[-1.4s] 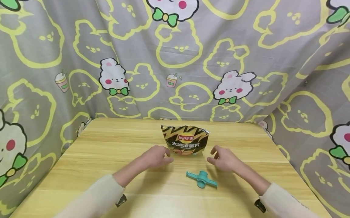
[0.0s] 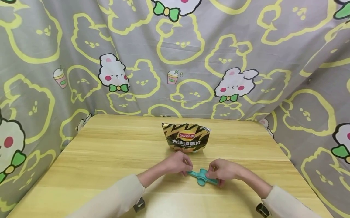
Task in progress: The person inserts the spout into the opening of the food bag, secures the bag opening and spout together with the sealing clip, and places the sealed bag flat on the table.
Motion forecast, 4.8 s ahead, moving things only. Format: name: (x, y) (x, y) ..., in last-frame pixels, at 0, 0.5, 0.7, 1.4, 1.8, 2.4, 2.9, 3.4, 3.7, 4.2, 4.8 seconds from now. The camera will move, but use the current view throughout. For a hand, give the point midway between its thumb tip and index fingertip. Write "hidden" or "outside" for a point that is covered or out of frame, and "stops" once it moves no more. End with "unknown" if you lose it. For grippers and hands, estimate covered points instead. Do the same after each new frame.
teal capped spout: (202, 177) (201, 173) (200, 170) (196, 165) (193, 162) (190, 158) (190, 156) stops
teal hinged sealing clip: (202, 177) (200, 174) (199, 172) (195, 167) (193, 163) (189, 159) (189, 158) (190, 157) (190, 157) stops
left hand: (192, 171) (191, 171) (191, 169) (186, 167) (183, 163) (179, 159) (180, 158) (178, 155) (178, 157) stops
right hand: (209, 179) (210, 180) (209, 177) (206, 171) (203, 167) (190, 157) (189, 156) (190, 155) (190, 156) stops

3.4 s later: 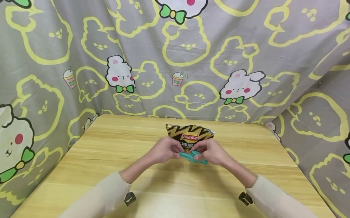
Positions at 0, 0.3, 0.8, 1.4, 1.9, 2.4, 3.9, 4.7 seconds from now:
left hand: (181, 157) (181, 159) (181, 159) (183, 161) (183, 161) (182, 161) (180, 167) (183, 166)

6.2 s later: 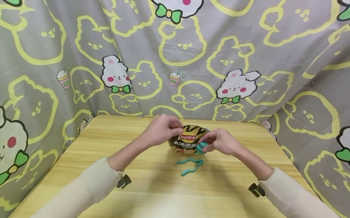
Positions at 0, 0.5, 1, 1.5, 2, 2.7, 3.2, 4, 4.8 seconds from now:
teal capped spout: (202, 147) (205, 144) (208, 138) (211, 127) (212, 126) (210, 127) stops
left hand: (183, 131) (191, 122) (192, 126) stops
right hand: (201, 148) (204, 143) (207, 137) (210, 126) (212, 123) (210, 126) (209, 126) (209, 128) (209, 129)

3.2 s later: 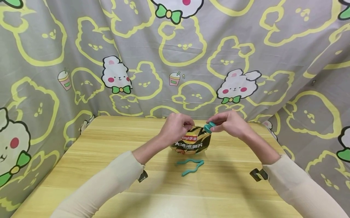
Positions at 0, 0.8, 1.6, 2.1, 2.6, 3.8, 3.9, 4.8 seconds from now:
right hand: (209, 126) (209, 128) (209, 129) (207, 128) (208, 127) (212, 149) (211, 152) (199, 164)

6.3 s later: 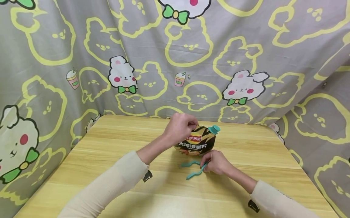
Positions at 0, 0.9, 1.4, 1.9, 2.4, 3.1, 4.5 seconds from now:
teal hinged sealing clip: (196, 168) (207, 159) (218, 147) (227, 140) (231, 137) (224, 136) (210, 130)
right hand: (205, 171) (216, 161) (226, 150) (236, 143) (241, 141) (234, 141) (219, 139)

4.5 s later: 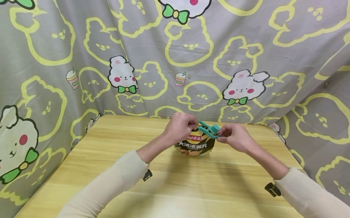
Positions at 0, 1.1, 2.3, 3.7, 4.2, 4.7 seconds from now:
left hand: (198, 126) (197, 126) (197, 125) (206, 128) stops

